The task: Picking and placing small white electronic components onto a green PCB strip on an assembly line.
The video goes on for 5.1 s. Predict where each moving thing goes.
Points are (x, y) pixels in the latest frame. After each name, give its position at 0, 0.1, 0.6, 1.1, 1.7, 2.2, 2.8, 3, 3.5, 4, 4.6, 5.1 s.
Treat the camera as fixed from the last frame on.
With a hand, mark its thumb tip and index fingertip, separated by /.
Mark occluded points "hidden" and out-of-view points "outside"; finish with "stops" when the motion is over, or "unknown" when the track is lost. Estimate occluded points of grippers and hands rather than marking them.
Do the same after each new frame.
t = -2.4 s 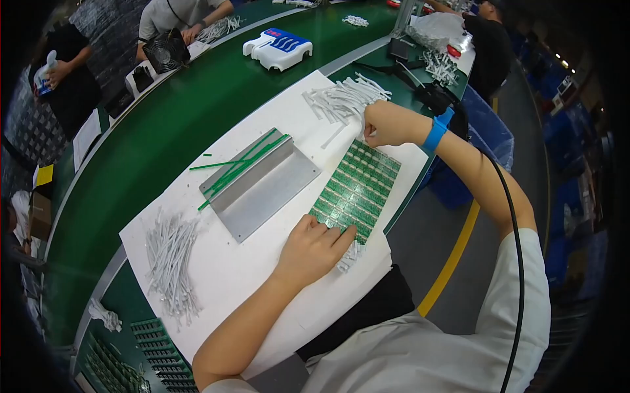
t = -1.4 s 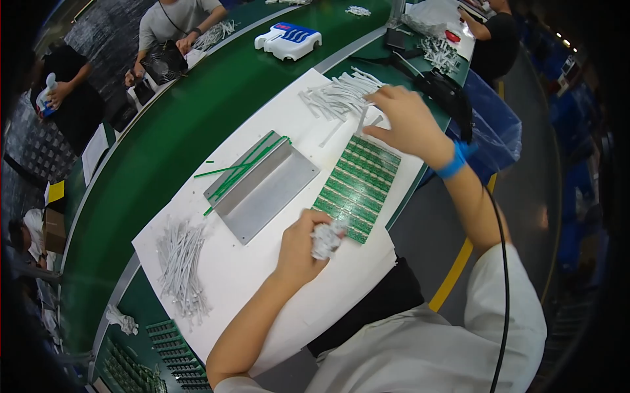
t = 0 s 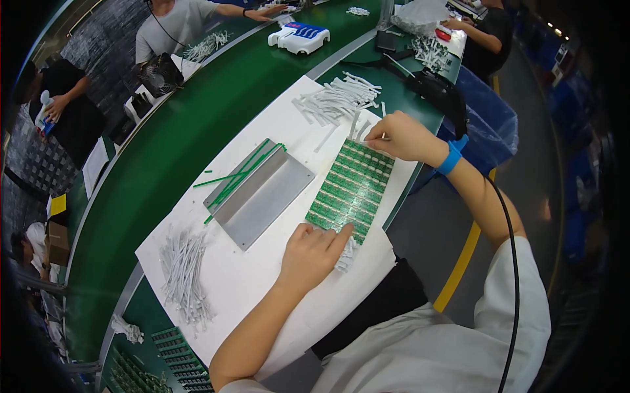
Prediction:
bundle of short white cables: (345, 255) (345, 255) (345, 256) (347, 257) (345, 257) (342, 253) (303, 229) (304, 228) (302, 230) (340, 252) stops
short white ribbon cable: hidden hidden hidden hidden hidden hidden hidden hidden (316, 233) (390, 141) (371, 136) (375, 138)
left hand: (335, 244)/(348, 225) (333, 243)/(346, 225) (333, 243)/(347, 225) (332, 246)/(349, 226) (332, 244)/(347, 225) (329, 243)/(346, 225) (321, 216)/(322, 226) (314, 213)/(325, 225) (298, 217)/(322, 222) (335, 239)/(346, 221) (329, 240)/(344, 222) unknown
right hand: (375, 145)/(373, 143) (372, 144)/(371, 142) (371, 141)/(368, 131) (368, 146)/(365, 124) (367, 145)/(361, 124) (367, 144)/(362, 123) (342, 225)/(340, 207) (328, 239)/(325, 220) (319, 243)/(321, 230) (386, 144)/(387, 142) (379, 143)/(380, 141) (377, 146)/(376, 141)

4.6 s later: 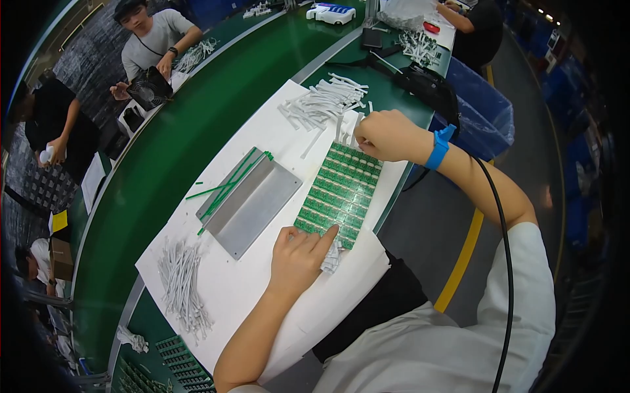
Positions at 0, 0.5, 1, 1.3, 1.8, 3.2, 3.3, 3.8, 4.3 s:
right hand: (366, 144)/(368, 142) (365, 147)/(364, 142) (364, 147)/(363, 141) (365, 153)/(365, 148) (363, 150)/(362, 142) (364, 149)/(362, 144) (364, 150)/(362, 145) (360, 151)/(359, 147) (356, 152)/(359, 149)

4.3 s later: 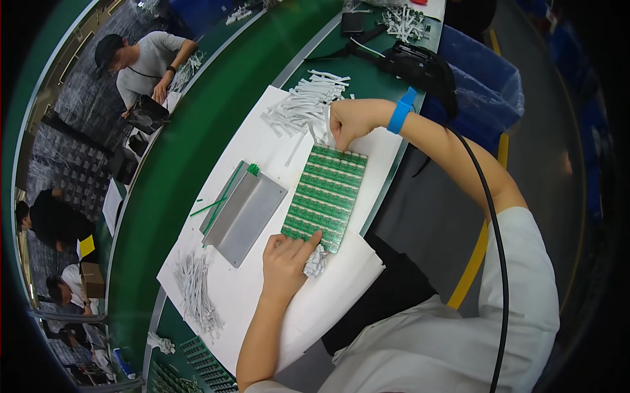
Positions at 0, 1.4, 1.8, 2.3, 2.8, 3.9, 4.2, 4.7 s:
bundle of short white cables: (316, 261) (334, 182) (335, 181) (335, 233) (344, 223) (349, 224) (346, 223) (342, 225)
short white ribbon cable: (332, 133) (344, 131) (346, 130) (339, 132) (331, 130) (341, 136) (338, 136) (334, 138)
left hand: (308, 251)/(319, 233) (326, 185)/(330, 170) (325, 184)/(330, 169) (326, 224)/(325, 219) (332, 221)/(335, 209) (332, 224)/(339, 207) (329, 225)/(336, 208) (326, 225)/(334, 210)
right hand: (344, 150)/(346, 147) (347, 184)/(352, 164) (347, 184)/(349, 161) (339, 134)/(340, 134) (346, 102)/(343, 101) (352, 143)/(349, 137) stops

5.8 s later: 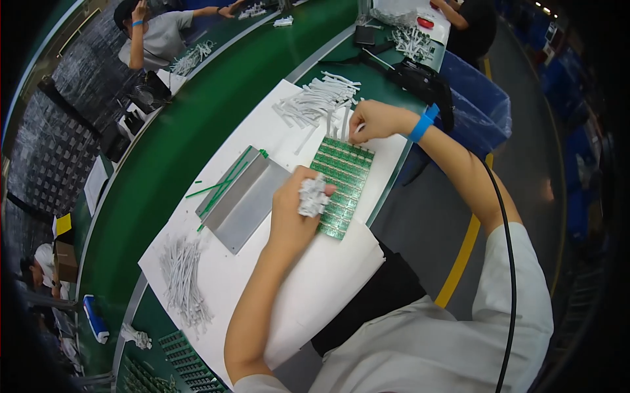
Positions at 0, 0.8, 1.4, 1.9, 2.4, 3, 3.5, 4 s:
bundle of short white cables: (313, 196) (311, 222) (246, 218) (308, 257) (324, 267) stops
short white ribbon cable: hidden (323, 201) (383, 173) (366, 137) (361, 135) stops
left hand: (328, 203)/(316, 184) (312, 195)/(327, 214) (267, 204)/(253, 193) (306, 258)/(304, 243) (316, 254)/(313, 253) (312, 256)/(314, 253) stops
right hand: (355, 142)/(357, 140) (329, 207)/(326, 202) (384, 140)/(377, 143) (367, 143)/(367, 139) stops

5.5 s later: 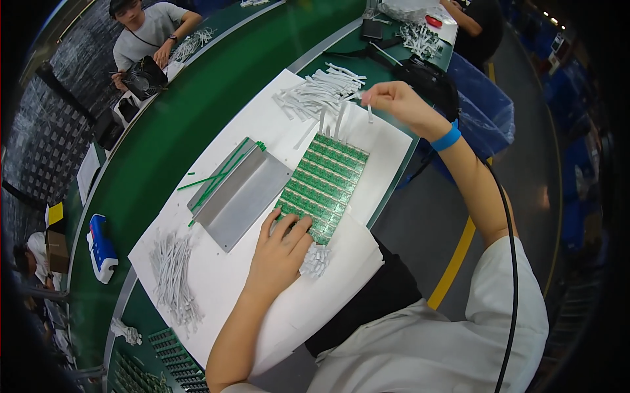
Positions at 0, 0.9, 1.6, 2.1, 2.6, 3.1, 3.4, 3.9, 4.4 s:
bundle of short white cables: (315, 260) (273, 243) (283, 249) (315, 261) (316, 261) (313, 261) (313, 259) (293, 236) (343, 181)
short white ribbon cable: hidden (309, 222) (363, 140) (360, 136) (357, 134) (356, 132) (359, 131) (360, 131) (354, 134)
left hand: (299, 249)/(304, 243) (301, 228)/(304, 226) (302, 236)/(290, 228) (312, 253)/(315, 227) (308, 252)/(318, 229) (316, 252)/(317, 231) (320, 251)/(316, 231) (300, 232)/(299, 220) (325, 184)/(339, 166)
right hand: (363, 106)/(360, 110) (326, 223)/(320, 203) (361, 146)/(360, 142) (358, 144)/(361, 140) (356, 147)/(358, 141) (354, 145)/(353, 141) (355, 147)/(354, 144) (375, 150)/(382, 136) (363, 176)/(364, 163)

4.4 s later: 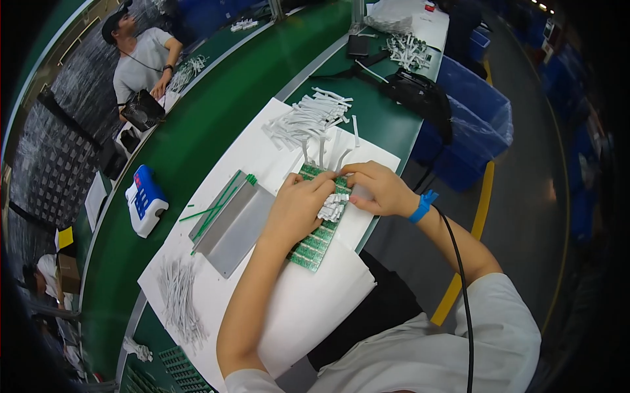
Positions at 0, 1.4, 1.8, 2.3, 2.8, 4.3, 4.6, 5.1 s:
bundle of short white cables: (333, 206) (336, 204) (305, 201) (305, 239) (264, 258) (301, 289) (300, 290) (274, 279)
short white ribbon cable: hidden hidden hidden (316, 216) (360, 158) (354, 161) stops
left hand: (316, 210)/(327, 193) (322, 209)/(330, 191) (324, 200)/(318, 195) (310, 213)/(329, 228) (281, 242)/(275, 240) (301, 272)/(306, 253) (292, 274)/(304, 252) (264, 265)/(289, 261)
right hand: (353, 199)/(353, 187) (350, 199)/(347, 187) (350, 196)/(346, 185) (323, 224)/(320, 212) (360, 164)/(356, 165) (354, 172)/(355, 166) stops

